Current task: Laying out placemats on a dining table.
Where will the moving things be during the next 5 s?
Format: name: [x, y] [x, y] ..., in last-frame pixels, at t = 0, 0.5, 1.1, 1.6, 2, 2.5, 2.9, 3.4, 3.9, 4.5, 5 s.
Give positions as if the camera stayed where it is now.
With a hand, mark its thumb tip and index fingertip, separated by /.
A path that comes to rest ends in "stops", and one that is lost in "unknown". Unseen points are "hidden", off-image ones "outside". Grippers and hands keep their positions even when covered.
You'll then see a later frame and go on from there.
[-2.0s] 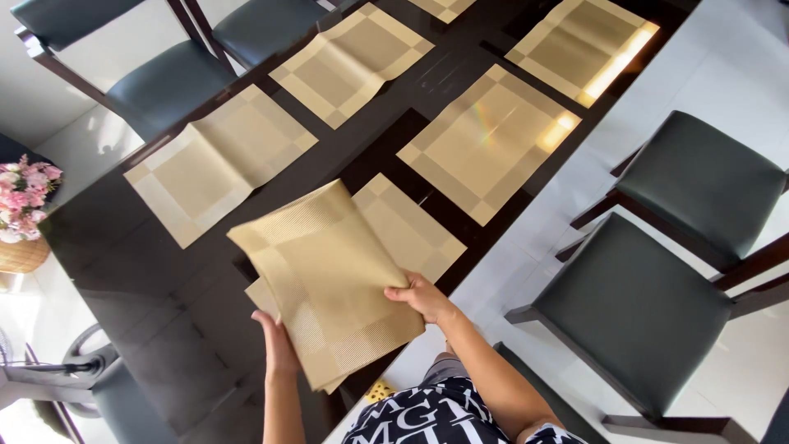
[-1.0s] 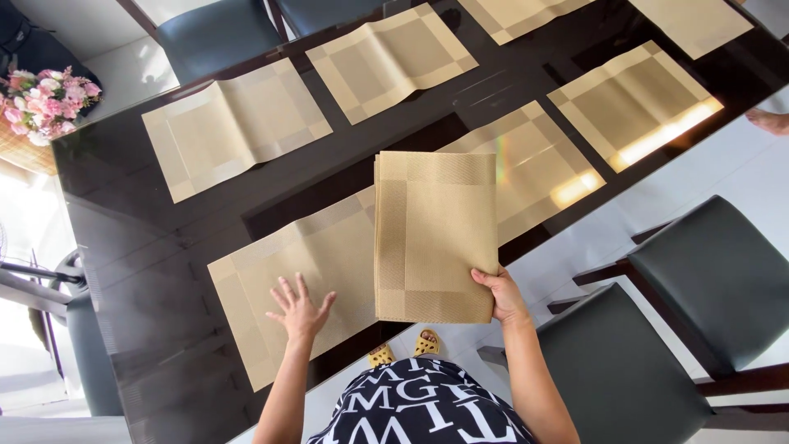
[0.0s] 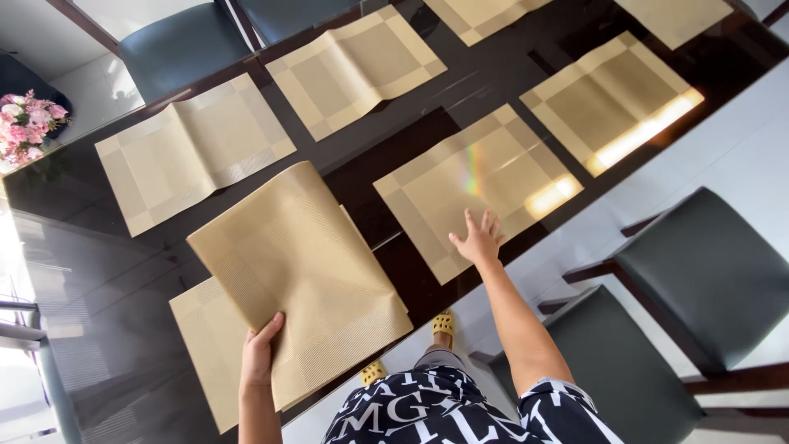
stack of folded gold placemats: [300, 277] [331, 257] [348, 249] [371, 235] [432, 216] [473, 193] [468, 190] [468, 186] [476, 182] [479, 191] [479, 210]
gold woven placemat: [478, 191] [477, 189] [496, 174] [550, 157] stops
gold woven placemat: [611, 102] [611, 102] [611, 102] [611, 102] [611, 102] [601, 123] [605, 119] [612, 119] [618, 115] [652, 100] [652, 100]
left hand: [278, 313]/[283, 305] [314, 292]/[314, 283] [327, 279]/[325, 272] [345, 259]/[351, 252] [403, 234]/[405, 232] [448, 212]/[447, 208] [448, 207]/[447, 204] [444, 201]/[444, 201] [453, 196]/[453, 196] [456, 215]/[452, 208] [457, 241]/[452, 237]
right hand: [451, 235]/[468, 209] [438, 252]/[455, 223] [435, 255]/[453, 225] [463, 220]/[480, 199] [549, 184]/[559, 169] [563, 183]/[577, 163] [560, 183]/[574, 164] [560, 188]/[575, 168] [554, 190]/[570, 168] [529, 168]/[531, 161] [515, 179]/[493, 183]

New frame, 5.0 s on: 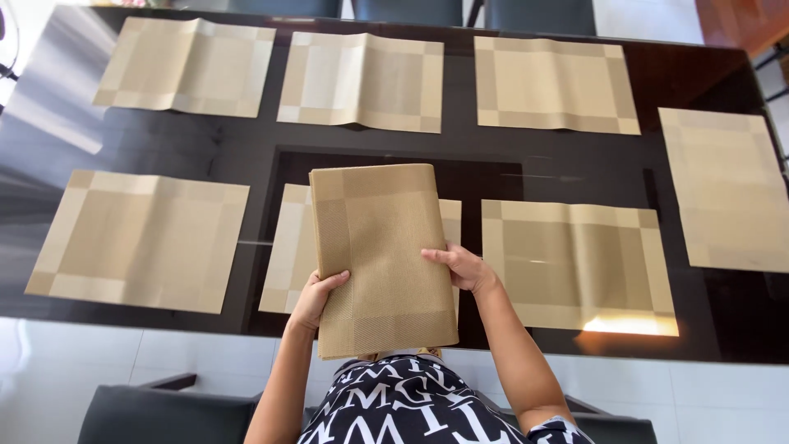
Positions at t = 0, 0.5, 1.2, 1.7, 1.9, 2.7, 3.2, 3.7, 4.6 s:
stack of folded gold placemats: [383, 259] [415, 257] [452, 249] [464, 251] [464, 264] [459, 265] [482, 271] [566, 324] [739, 373]
gold woven placemat: [361, 255] [361, 252] [383, 251] [404, 277] stops
gold woven placemat: [362, 81] [362, 81] [362, 81] [362, 81] [396, 89] [398, 91] [402, 106] stops
left hand: [345, 273]/[350, 267] [350, 275]/[323, 251] [370, 232]/[341, 209] [405, 164]/[386, 138] [408, 162]/[392, 134] [420, 158]/[403, 137] [412, 216]/[435, 225] [547, 292]/[544, 246] [672, 361]/[670, 331]
right hand: [426, 251]/[416, 244] [451, 253]/[444, 243] [488, 253]/[479, 245] [500, 249]/[491, 244] [502, 259]/[491, 255] [494, 260]/[485, 256] [525, 274]/[515, 262] [599, 346]/[592, 327] outside/[763, 436]

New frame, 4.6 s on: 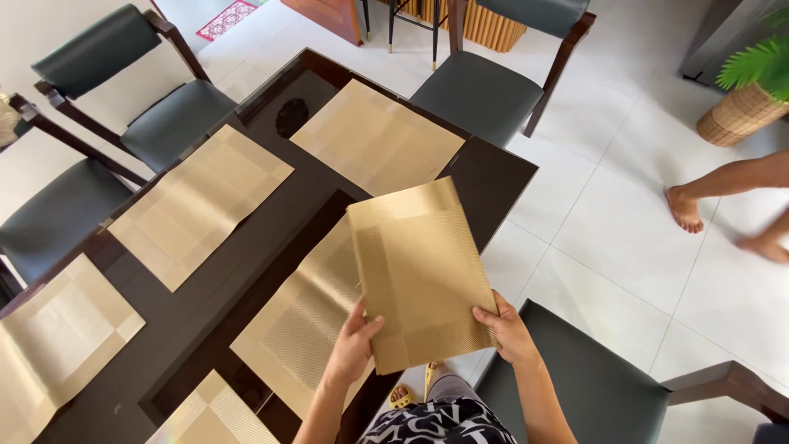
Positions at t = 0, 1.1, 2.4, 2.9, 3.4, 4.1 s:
stack of folded gold placemats: [422, 274] [523, 147] [634, 32] [613, 1] outside outside
left hand: [376, 317]/[370, 290] [493, 187]/[481, 165] [606, 47]/[600, 35] [588, 20]/[583, 4] [532, 13]/[516, 3] outside
right hand: [474, 308]/[473, 289] [563, 178]/[560, 168] [667, 59]/[660, 58] [644, 24]/[640, 25] outside outside

